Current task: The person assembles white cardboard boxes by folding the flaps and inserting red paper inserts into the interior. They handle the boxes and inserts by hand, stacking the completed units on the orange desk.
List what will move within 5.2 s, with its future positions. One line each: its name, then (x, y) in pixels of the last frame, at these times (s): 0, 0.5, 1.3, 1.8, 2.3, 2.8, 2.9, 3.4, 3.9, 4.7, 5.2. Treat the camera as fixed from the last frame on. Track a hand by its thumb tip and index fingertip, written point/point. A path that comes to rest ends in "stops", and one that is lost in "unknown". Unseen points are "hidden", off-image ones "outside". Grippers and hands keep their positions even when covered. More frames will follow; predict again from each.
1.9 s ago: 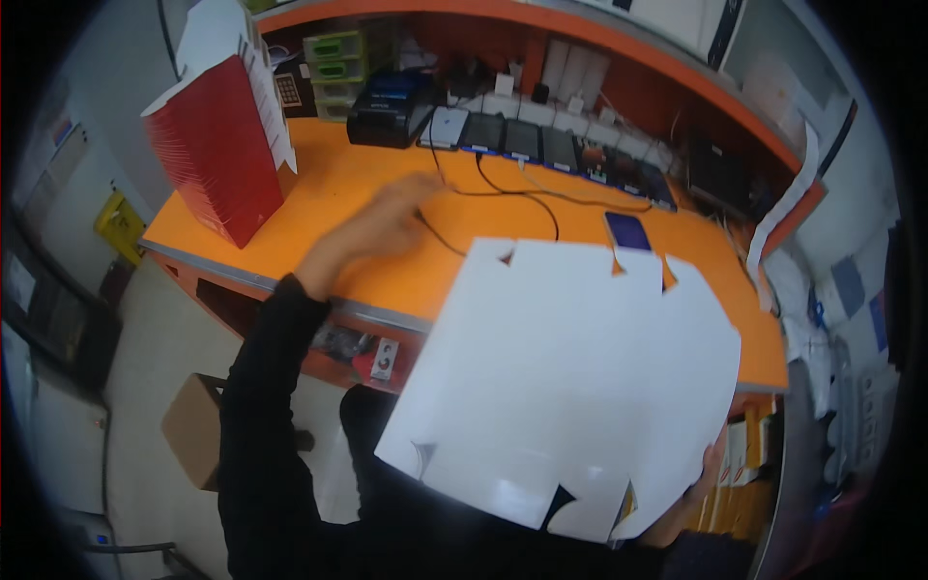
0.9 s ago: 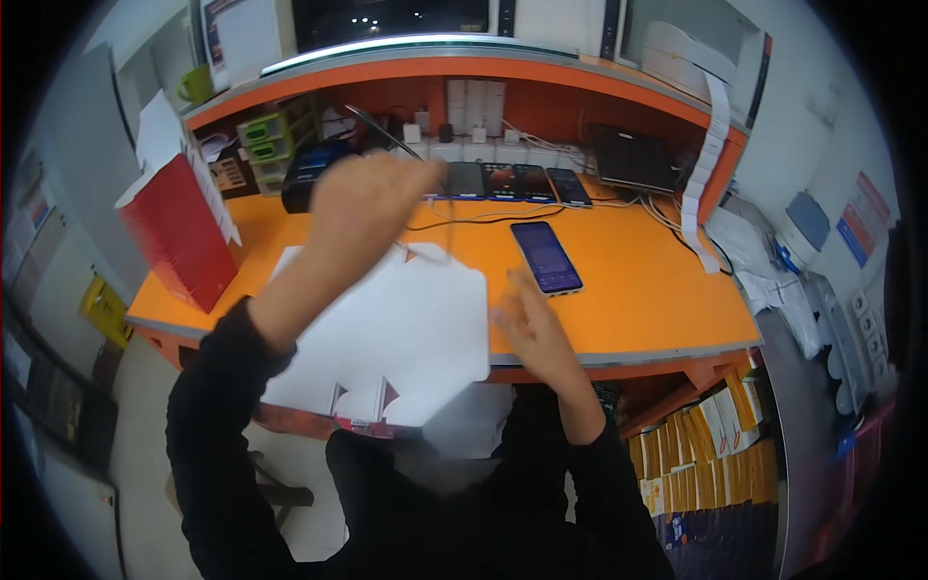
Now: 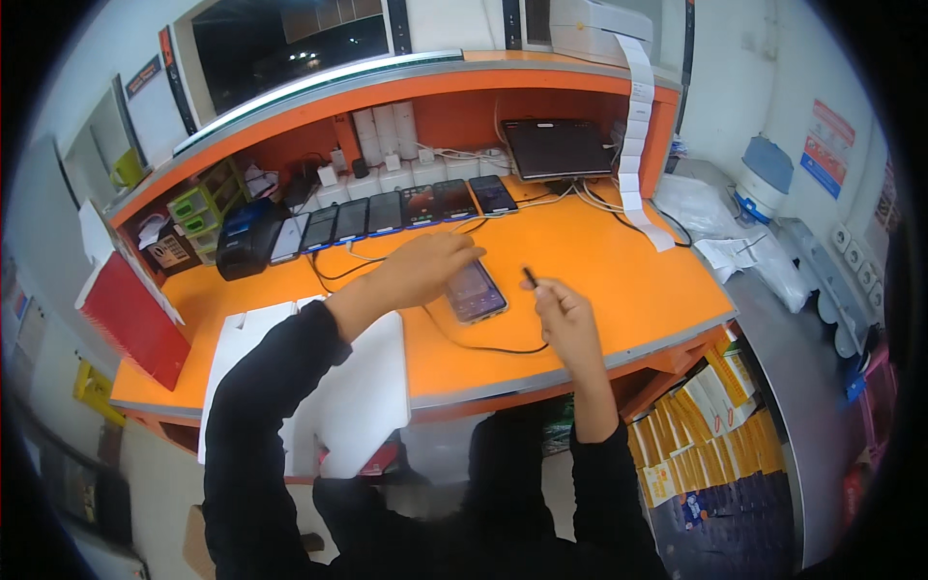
batch of white and red cardboard box blanks: (334, 394) (334, 394) (334, 394) (334, 394) (334, 394) (310, 385) (314, 383) (323, 376) (327, 370) stops
stack of flat white cardboard box blanks: (334, 394) (334, 394) (334, 394) (334, 394) (334, 394) (309, 385) (308, 384) (307, 383) (294, 383) (279, 383) (279, 383)
smartphone: (471, 290) (465, 277) (466, 280) (465, 288) (455, 284) stops
black charging cable: (471, 345) (469, 349) (447, 343) (439, 345) (395, 328) stops
left hand: (449, 280)/(487, 256) (460, 324)/(504, 290) (477, 328)/(516, 289) (468, 253)/(484, 175) (191, 394)/(175, 367) (208, 416)/(226, 416) (220, 420)/(231, 416) (238, 436)/(243, 421) (309, 470)/(290, 422) (288, 440)/(290, 431) (289, 436)/(290, 429)
right hand: (537, 291)/(525, 298) (516, 324)/(520, 322) (518, 321)/(521, 321) (517, 313)/(517, 306) (495, 312)/(501, 277) (424, 356)/(437, 310) (402, 372)/(411, 324) (398, 359)/(395, 312) (355, 453)/(335, 417) (320, 434)/(319, 418) (313, 417)/(318, 412)

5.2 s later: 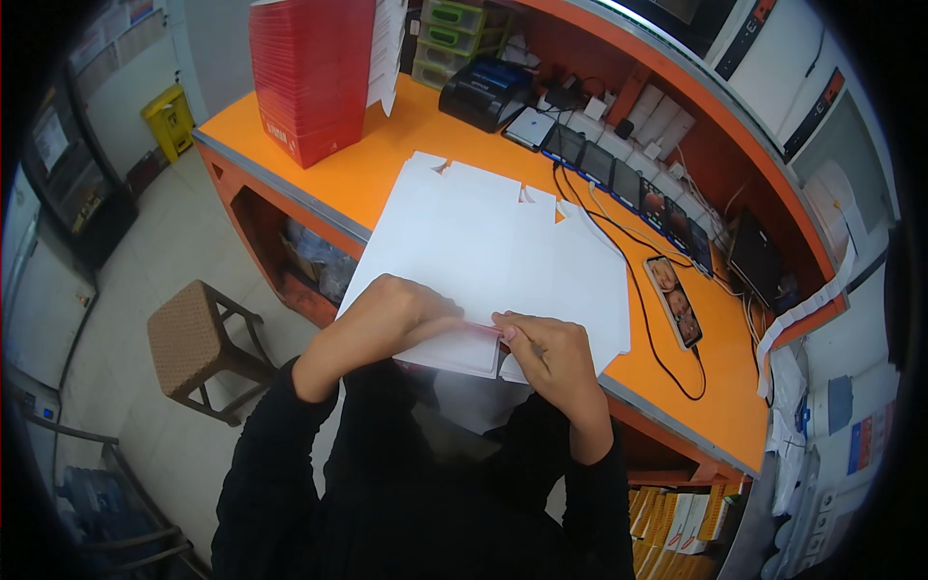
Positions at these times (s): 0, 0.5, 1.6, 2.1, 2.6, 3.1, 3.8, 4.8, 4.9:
batch of white and red cardboard box blanks: (490, 264) (488, 264) (489, 296) (471, 247) (544, 171) (524, 305) (502, 323) (525, 313) (528, 308)
left hand: (460, 328)/(456, 316) (459, 332)/(455, 321) (353, 327)/(357, 283) (190, 288)/(266, 191) (372, 157)/(330, 101) (502, 327)/(530, 280) (548, 306)/(577, 279) (498, 298)/(511, 292) (489, 300)/(516, 287)
right hand: (509, 328)/(503, 322) (512, 324)/(503, 319) (478, 412)/(474, 379) (555, 66)/(529, 12) (676, 259)/(691, 233) (628, 290)/(633, 283) (662, 185)/(647, 228) (629, 336)/(630, 296) (652, 323)/(636, 283)

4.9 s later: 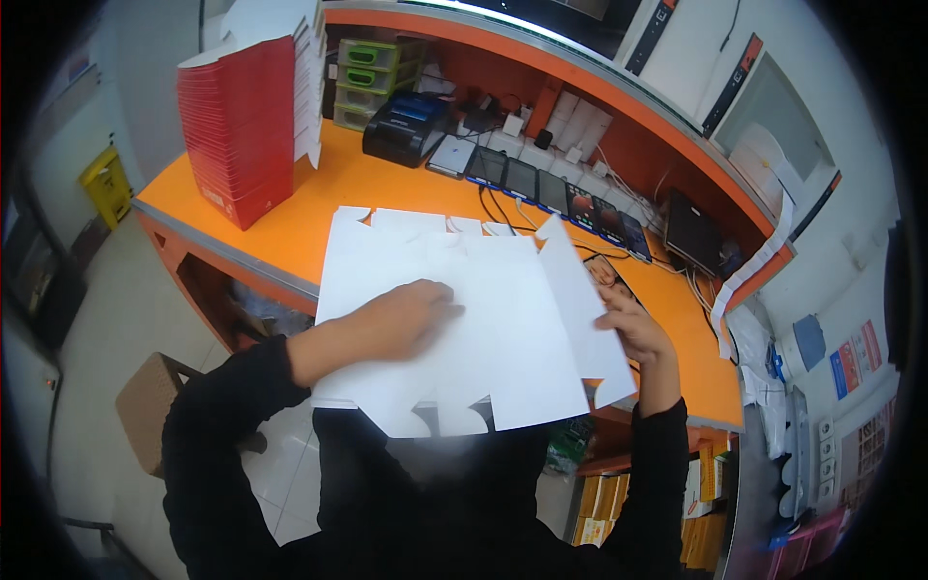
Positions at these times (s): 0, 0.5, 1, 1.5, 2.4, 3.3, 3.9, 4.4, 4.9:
batch of white and red cardboard box blanks: (476, 331) (400, 319) (395, 326) (396, 323) (400, 333) (501, 284) (491, 228) (448, 321) (462, 343)
left hand: (436, 332)/(459, 314) (444, 342)/(471, 298) (403, 295)/(400, 238) (342, 222)/(347, 227) (393, 297)/(374, 246) (394, 271)/(366, 189) (371, 222)/(345, 194) (352, 269)/(328, 216) (449, 336)/(447, 275)
right hand: (596, 321)/(573, 287) (440, 333)/(435, 286) (428, 357)/(426, 303) (429, 345)/(438, 291) (424, 262)/(454, 304) (621, 279)/(623, 237) (647, 256)/(694, 217) (506, 259)/(499, 237) (509, 303)/(500, 285)

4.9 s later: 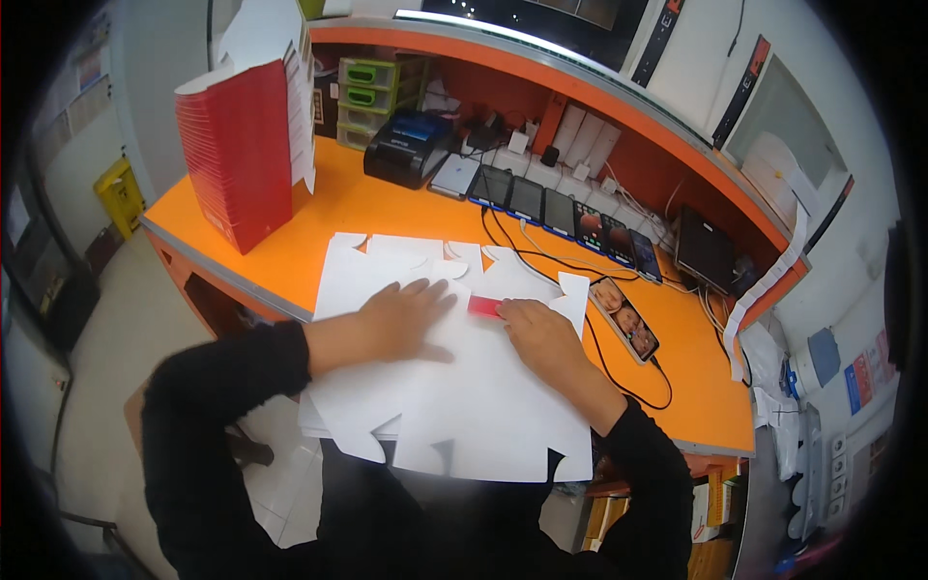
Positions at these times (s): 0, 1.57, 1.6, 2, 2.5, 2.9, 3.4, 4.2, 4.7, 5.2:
batch of white and red cardboard box blanks: (461, 370) (460, 397) (456, 398) (451, 398) (444, 383) (446, 394) (444, 397) (455, 398) stops
left hand: (448, 363)/(449, 300) (476, 372)/(483, 338) (475, 371)/(482, 338) (471, 371)/(475, 345) (447, 290)/(459, 271) (448, 342)/(454, 311) (443, 357)/(437, 336) (480, 349)/(478, 316) (510, 355)/(523, 337) (509, 354)/(523, 336)
right hand: (510, 330)/(501, 311) (522, 253)/(535, 300) (511, 260)/(528, 309) (473, 234)/(492, 283) (520, 236)/(501, 271) (510, 233)/(496, 270) (412, 255)/(424, 296) (510, 392)/(526, 334) (555, 324)/(570, 309) (558, 377)/(569, 350)

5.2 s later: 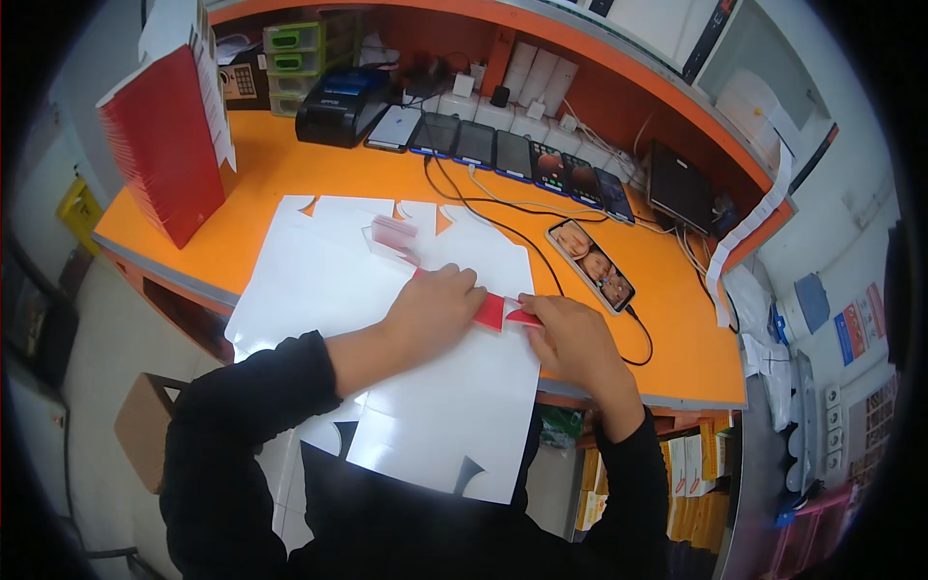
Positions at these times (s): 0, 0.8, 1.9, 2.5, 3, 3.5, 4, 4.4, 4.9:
batch of white and red cardboard box blanks: (413, 374) (425, 312) (395, 322) (401, 354) (397, 348) (391, 350) (396, 348) (391, 348) (386, 353)
left hand: (464, 316)/(479, 295) (442, 201)/(445, 190) (353, 297)/(356, 258) (357, 317)/(377, 277) (361, 316)/(374, 288) (369, 322)/(377, 304) (330, 280)/(338, 231) (327, 257)/(340, 217) (352, 335)/(336, 295)
right hand: (521, 338)/(531, 306) (647, 339)/(596, 269) (418, 267)/(411, 251) (401, 322)/(403, 274) (403, 204)/(380, 212) (355, 203)/(393, 242) (357, 207)/(390, 253) (362, 195)/(386, 248) (358, 188)/(384, 241)

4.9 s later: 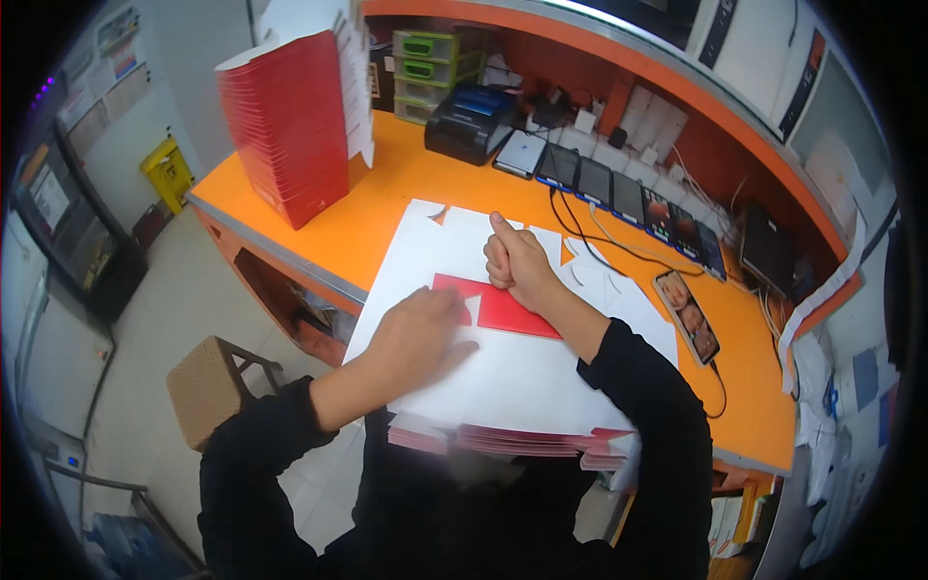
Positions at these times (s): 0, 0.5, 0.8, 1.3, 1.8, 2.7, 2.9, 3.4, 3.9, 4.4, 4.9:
batch of white and red cardboard box blanks: (500, 370) (495, 373) (498, 375) (522, 359) (522, 344) (519, 365) (517, 365) (527, 370) (523, 364) (520, 353) (522, 344)
smartphone: (687, 316) (687, 316) (687, 316) (687, 316) (687, 316) (687, 316) (687, 316) (687, 316) (682, 306) (691, 278) (714, 302)
left hand: (471, 347)/(460, 307) (463, 343)/(458, 316) (462, 339)/(456, 313) (464, 341)/(458, 316) (542, 357)/(558, 295) (565, 349)/(575, 308) (561, 348)/(570, 315) (563, 347)/(573, 318) (557, 343)/(569, 315) (556, 341)/(568, 313) (498, 423)/(531, 354)
right hand: (497, 209)/(516, 263) (406, 234)/(438, 272) (408, 227)/(433, 265) (602, 326)/(585, 267) (593, 316)/(578, 265) (608, 241)/(597, 269) (621, 197)/(618, 253) (590, 237)/(584, 271) (676, 310)/(690, 285) (683, 294)/(694, 254) (579, 419)/(557, 395)

